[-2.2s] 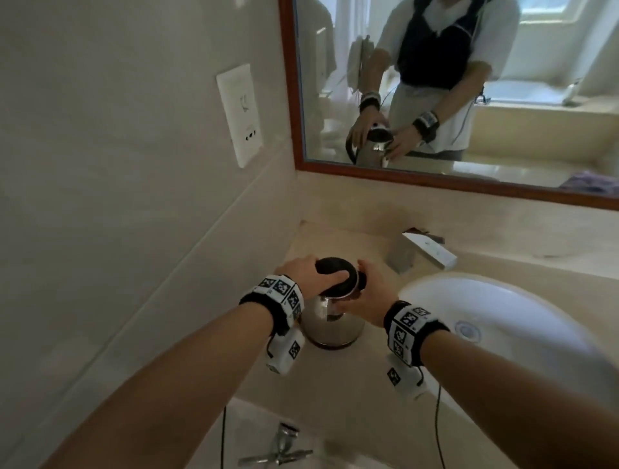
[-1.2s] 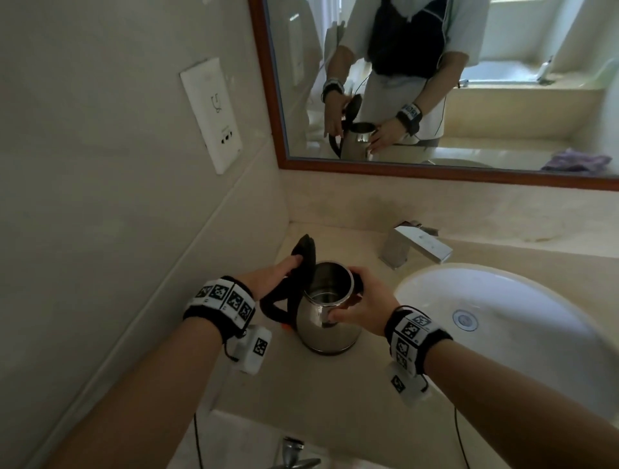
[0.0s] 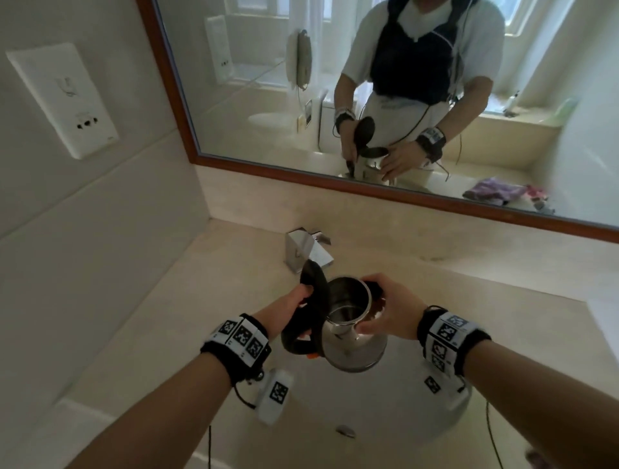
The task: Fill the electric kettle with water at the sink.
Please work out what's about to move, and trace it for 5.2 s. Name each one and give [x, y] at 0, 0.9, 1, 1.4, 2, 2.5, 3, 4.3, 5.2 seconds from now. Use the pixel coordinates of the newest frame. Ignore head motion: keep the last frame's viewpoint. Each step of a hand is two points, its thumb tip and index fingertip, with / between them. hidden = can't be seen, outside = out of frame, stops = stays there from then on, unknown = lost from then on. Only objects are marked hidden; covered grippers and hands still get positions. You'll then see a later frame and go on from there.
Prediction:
stainless steel electric kettle with black lid: [349, 325] [336, 311] stops
left hand: [318, 284]/[323, 306] [301, 291]/[311, 304] [302, 291]/[310, 302] [300, 285]/[310, 299] [305, 276]/[310, 295] [303, 277]/[309, 297] [302, 277]/[308, 299] stops
right hand: [355, 329]/[360, 282] [340, 308]/[336, 278] [340, 302]/[338, 276] [330, 236]/[329, 234] [331, 240]/[328, 238] stops

